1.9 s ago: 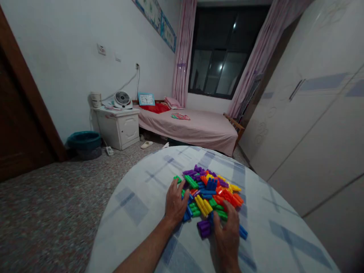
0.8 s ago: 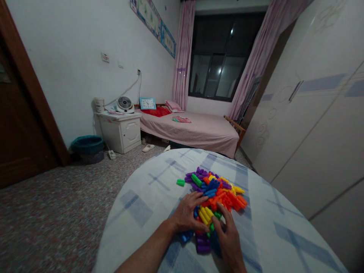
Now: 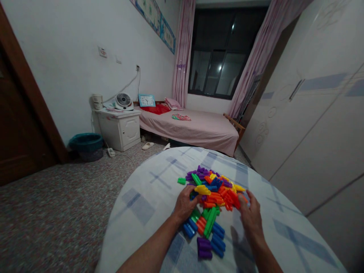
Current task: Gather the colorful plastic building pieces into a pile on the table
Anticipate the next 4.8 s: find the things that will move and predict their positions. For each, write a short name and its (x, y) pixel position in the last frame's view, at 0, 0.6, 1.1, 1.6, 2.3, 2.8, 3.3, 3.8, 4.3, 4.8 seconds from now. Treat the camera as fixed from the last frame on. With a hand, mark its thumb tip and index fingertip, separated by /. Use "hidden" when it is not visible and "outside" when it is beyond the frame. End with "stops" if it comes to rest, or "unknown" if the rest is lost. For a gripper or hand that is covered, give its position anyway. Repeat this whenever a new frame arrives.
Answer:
pile of colorful plastic building pieces: (210, 200) (209, 199) (207, 201) (207, 205) (209, 194) (208, 200) (207, 199) (206, 196) (204, 195) (203, 198)
left hand: (201, 195)/(201, 190) (199, 192)/(198, 185) (201, 194)/(200, 187) (185, 185)/(181, 177) (208, 203)/(209, 191) (190, 188)/(190, 181) (202, 194)/(204, 190) (197, 189)/(201, 189) (185, 181)/(197, 186) (185, 181)/(196, 188)
right hand: (240, 194)/(244, 190) (223, 188)/(221, 187) (211, 206)/(214, 194) (226, 201)/(233, 193) (213, 203)/(213, 194) (227, 202)/(230, 195) (212, 202)/(211, 194) (205, 209)/(202, 201) (190, 220)/(189, 204) (206, 206)/(205, 195)

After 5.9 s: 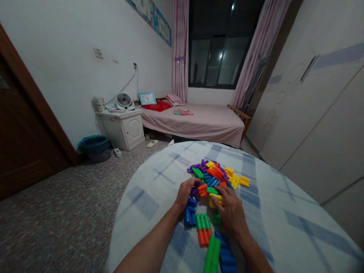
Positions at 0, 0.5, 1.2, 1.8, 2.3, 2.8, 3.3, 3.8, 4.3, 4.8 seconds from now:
pile of colorful plastic building pieces: (212, 194) (213, 197) (218, 196) (215, 192) (211, 187) (215, 194) (217, 197) (220, 202) (211, 202) (214, 202)
left hand: (195, 178)/(202, 183) (205, 191)/(207, 186) (204, 188)/(207, 187) (196, 179)/(200, 178) (194, 180)/(195, 175) stops
right hand: (213, 196)/(214, 188) (223, 191)/(226, 182) (203, 246)/(197, 232) (213, 166)/(213, 160) unknown

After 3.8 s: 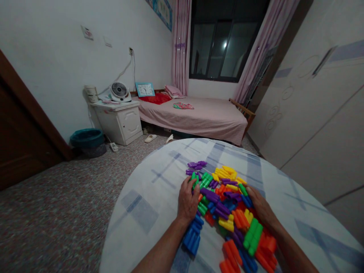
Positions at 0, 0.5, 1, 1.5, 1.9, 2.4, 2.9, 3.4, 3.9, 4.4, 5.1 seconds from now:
pile of colorful plastic building pieces: (226, 211) (218, 213) (219, 209) (221, 216) (213, 217) (219, 219) (215, 214) (215, 214) (224, 219) (229, 218) (219, 208)
left hand: (197, 185)/(198, 180) (197, 185)/(198, 179) (197, 185)/(199, 179) (196, 184)/(199, 180) (196, 184)/(199, 180) (196, 184)/(199, 180) (194, 184)/(196, 178) (197, 186)/(196, 178) (225, 194)/(225, 186) (249, 257)/(250, 224) (235, 260)/(244, 234)
right hand: (248, 191)/(242, 187) (217, 191)/(212, 181) (224, 166)/(223, 166) (219, 181)/(217, 178) (225, 220)/(222, 200) (249, 238)/(253, 219) (235, 209)/(235, 200) (241, 209)/(240, 199) (241, 209)/(241, 199) (256, 214)/(244, 201) (252, 216)/(243, 202)

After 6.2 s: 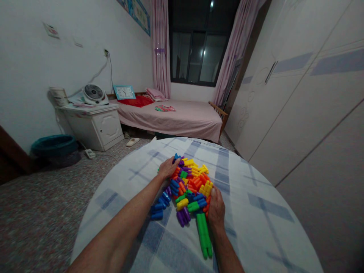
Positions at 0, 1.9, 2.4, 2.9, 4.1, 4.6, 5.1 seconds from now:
pile of colorful plastic building pieces: (188, 188) (167, 181) (178, 183) (188, 186) (190, 189) (192, 189) (189, 189)
left hand: (180, 160)/(178, 159) (182, 207)/(177, 184) unknown

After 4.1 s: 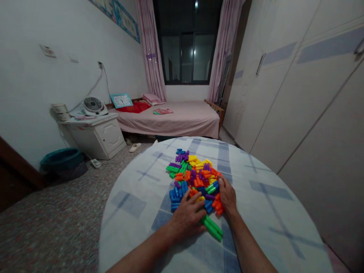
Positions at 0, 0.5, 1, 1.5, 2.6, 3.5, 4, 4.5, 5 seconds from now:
left hand: (207, 229)/(208, 215) (188, 178)/(188, 179) (183, 176)/(182, 173) (190, 197)/(191, 190) (189, 185)/(191, 183) (189, 185)/(189, 184) (184, 180)/(184, 186) (187, 181)/(187, 185) (181, 180)/(183, 177)
right hand: (220, 179)/(217, 176) (221, 180)/(217, 176) (220, 180)/(216, 177) (219, 180)/(216, 178) (196, 190)/(195, 178) (197, 189)/(194, 184) (194, 192)/(194, 181) (190, 194)/(191, 184) (195, 189)/(198, 179)

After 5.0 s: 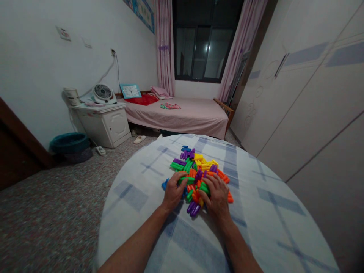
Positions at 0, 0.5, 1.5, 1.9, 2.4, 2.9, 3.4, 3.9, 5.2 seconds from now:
pile of colorful plastic building pieces: (197, 177) (197, 182) (195, 186) (195, 186) (194, 185) (195, 184) (192, 183) (190, 180) (194, 185)
left hand: (187, 179)/(188, 176) (169, 171)/(171, 167) (179, 173)/(183, 173) (177, 171)/(181, 174) (178, 172)/(182, 175) (177, 171)/(181, 174) (176, 170)/(181, 174) stops
right hand: (200, 189)/(203, 179) (227, 183)/(226, 179) (220, 183)/(218, 175) (219, 184)/(217, 178) (211, 186)/(210, 180) (217, 161)/(219, 158) (188, 150)/(190, 145) (180, 153)/(182, 148) (210, 160)/(208, 162)

